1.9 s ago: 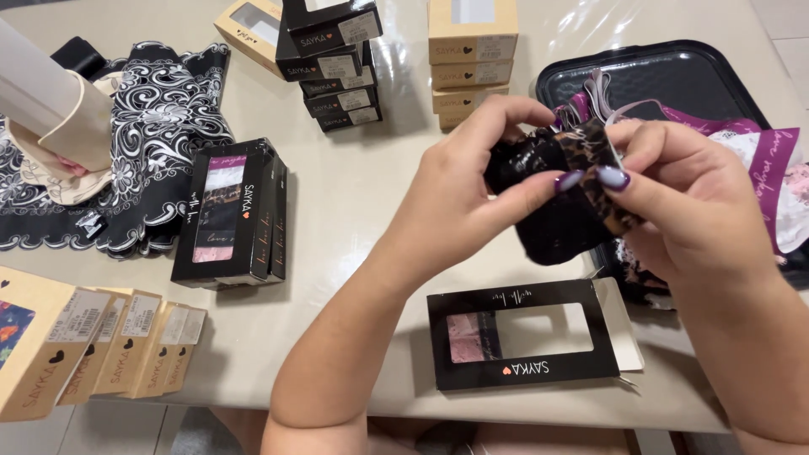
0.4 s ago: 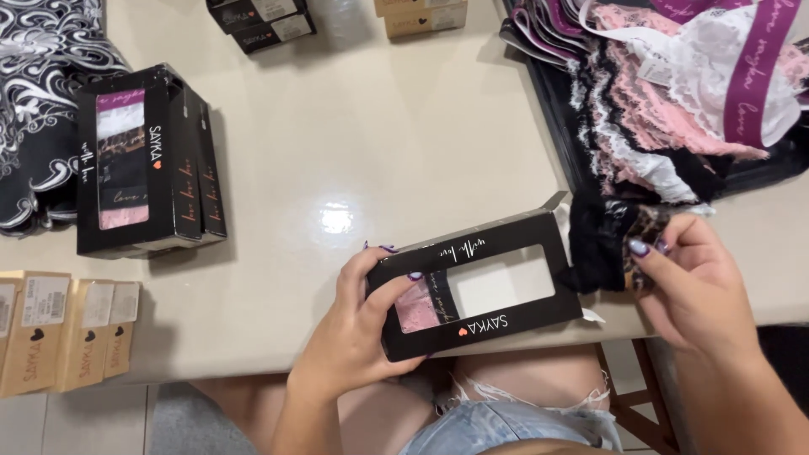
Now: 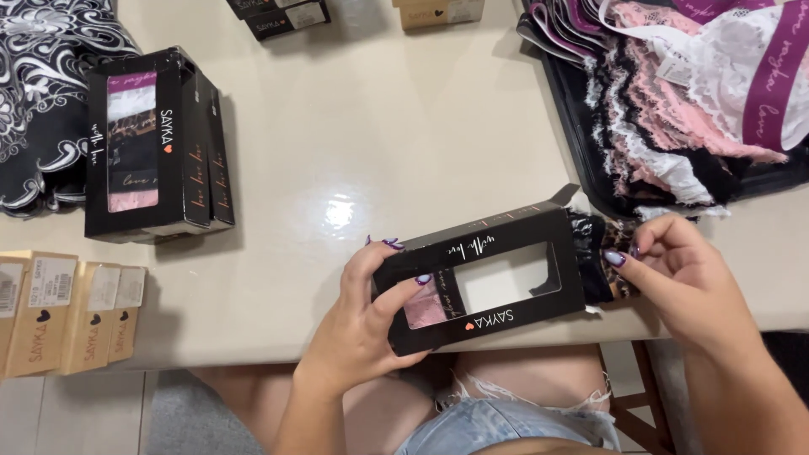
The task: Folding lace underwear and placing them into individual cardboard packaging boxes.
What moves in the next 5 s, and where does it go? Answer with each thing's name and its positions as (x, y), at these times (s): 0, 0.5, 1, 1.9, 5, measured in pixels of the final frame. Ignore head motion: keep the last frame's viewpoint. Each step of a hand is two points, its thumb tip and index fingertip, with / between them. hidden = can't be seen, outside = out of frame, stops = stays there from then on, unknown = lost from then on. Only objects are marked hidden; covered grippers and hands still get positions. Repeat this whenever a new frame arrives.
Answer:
black SAYKA window box: (483, 282) (478, 284) (479, 287) (481, 284) (508, 266)
black lace underwear with leopard waistband: (592, 260) (551, 266) (531, 274) (495, 279) (509, 261)
left hand: (433, 336)/(417, 282) (436, 342)/(418, 275) (437, 346)/(418, 271) (438, 345)/(419, 264) (467, 335)/(441, 240)
right hand: (619, 258)/(641, 251) (589, 250)/(602, 235) (578, 251)/(570, 234) (585, 254)/(554, 238) outside

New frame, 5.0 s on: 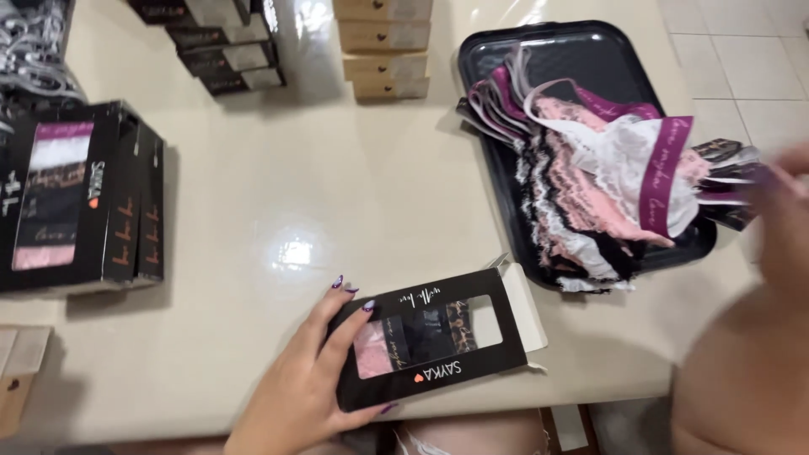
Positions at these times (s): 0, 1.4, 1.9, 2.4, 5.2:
black SAYKA window box: (430, 337) (349, 373) stops
white lace underwear with purple waistband: (645, 167) (519, 192) (455, 274) (457, 117) (456, 157)
left hand: (391, 407)/(366, 310) (440, 211)/(455, 188) (214, 172)/(234, 167) (167, 30)/outside outside
right hand: (733, 143)/(743, 147) (688, 168)/(677, 126) unknown

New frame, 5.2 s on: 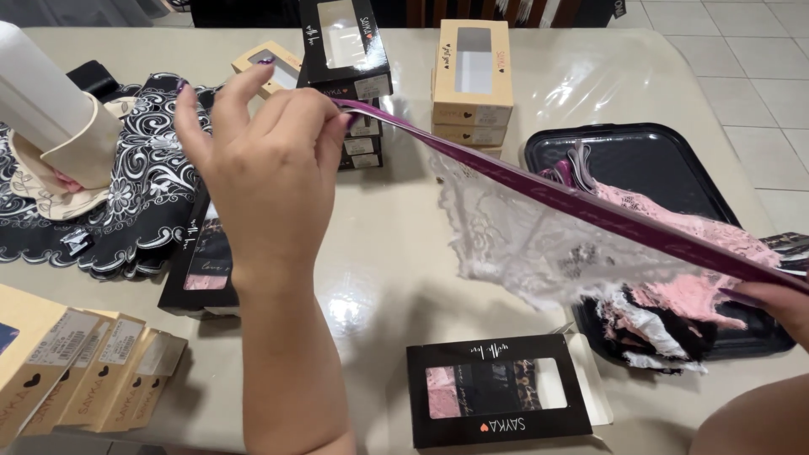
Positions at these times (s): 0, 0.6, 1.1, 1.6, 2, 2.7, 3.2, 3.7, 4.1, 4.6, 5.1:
white lace underwear with purple waistband: (556, 234) (607, 286) (640, 321) (544, 306) (529, 333) (552, 290) (537, 265) (537, 255) (554, 273) (561, 284) (558, 275)
left hand: (343, 108)/(326, 122) (481, 257)/(492, 231) (573, 343)/(618, 303) (544, 298)/(555, 286) (553, 308)/(552, 296) (506, 261)/(488, 270) (449, 240)/(448, 250) (531, 292)/(474, 260) (557, 343)/(497, 312) (540, 266)/(530, 255) (525, 247)/(513, 262)

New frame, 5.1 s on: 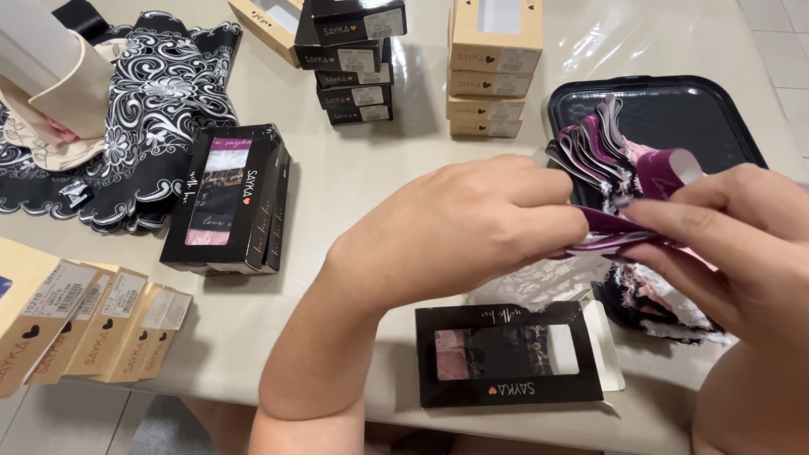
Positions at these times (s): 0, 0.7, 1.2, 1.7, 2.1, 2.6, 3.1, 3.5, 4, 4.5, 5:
white lace underwear with purple waistband: (588, 250) (594, 290) (599, 313) (598, 266) (632, 237) (629, 257) (616, 236) (616, 252) (573, 298) (611, 239) (663, 195)
left hand: (553, 219)/(539, 236) (583, 278)/(610, 247) (574, 302)/(601, 284) (574, 238)/(575, 230) (595, 199)/(587, 214) (601, 209)/(634, 187) (610, 232)/(582, 196) (598, 221)/(591, 225) (583, 272)/(632, 218) (603, 246)/(599, 165) (570, 227)/(577, 230)
right hand: (628, 246)/(630, 198) (631, 344)/(657, 296) (621, 346)/(659, 334) (618, 298)/(647, 259) (635, 255)/(669, 247) (660, 241)/(654, 193) (637, 228)/(649, 184) (622, 249)/(648, 201) (608, 266)/(585, 261) (660, 220)/(645, 179) (718, 182)/(740, 124)

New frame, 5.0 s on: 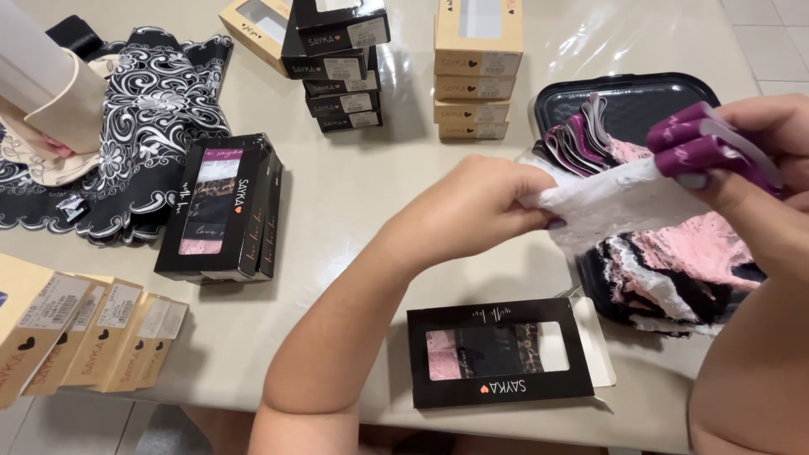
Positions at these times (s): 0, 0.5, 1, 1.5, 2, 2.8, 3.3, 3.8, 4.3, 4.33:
white lace underwear with purple waistband: (638, 190) (652, 204) (672, 180) (649, 206) (594, 245) (603, 255) (580, 266) (562, 235) (550, 259) (549, 259)
left hand: (551, 224)/(558, 226) (580, 254)/(557, 232) (576, 207)/(565, 187) (565, 227)/(585, 177) (565, 219)/(555, 249) (519, 242)/(542, 222) (500, 325)/(486, 290) (505, 288)/(515, 255) (507, 288)/(506, 278) (508, 289)/(506, 279)
right hand: (691, 175)/(710, 118) (741, 213)/(722, 153) (767, 159)/(752, 107) (747, 165)/(731, 141) (645, 229)/(603, 198) (635, 237)/(655, 193) (621, 269)/(607, 256) (600, 264)/(581, 242) (589, 277)/(564, 255) (590, 279)/(563, 257)

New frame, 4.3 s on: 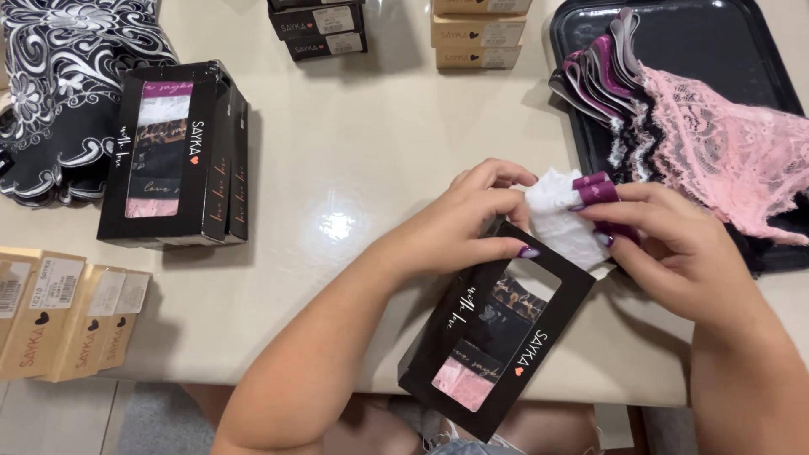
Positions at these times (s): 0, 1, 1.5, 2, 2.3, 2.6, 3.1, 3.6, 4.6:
black SAYKA window box: (497, 329) (500, 336) (496, 335) (496, 335) (497, 336) (493, 333) (496, 328) (539, 211) (569, 201)
white lace underwear with purple waistband: (569, 215) (548, 265) (542, 263) (538, 270) (534, 280) (522, 278) (521, 272) (540, 189) (559, 198)
left hand: (522, 250)/(521, 240) (537, 252)/(527, 249) (523, 248)/(525, 244) (530, 249)/(537, 242) (532, 247)/(520, 241) (519, 244)/(507, 235) (510, 232)/(503, 226) (479, 218)/(465, 217) (500, 217)/(514, 221)
right hand: (616, 237)/(587, 212) (593, 265)/(573, 230) (581, 258)/(565, 227) (581, 263)/(563, 238) (577, 266)/(559, 249) (585, 263)/(547, 244) (579, 281)/(558, 241) (611, 263)/(610, 192) (603, 239)/(595, 198)

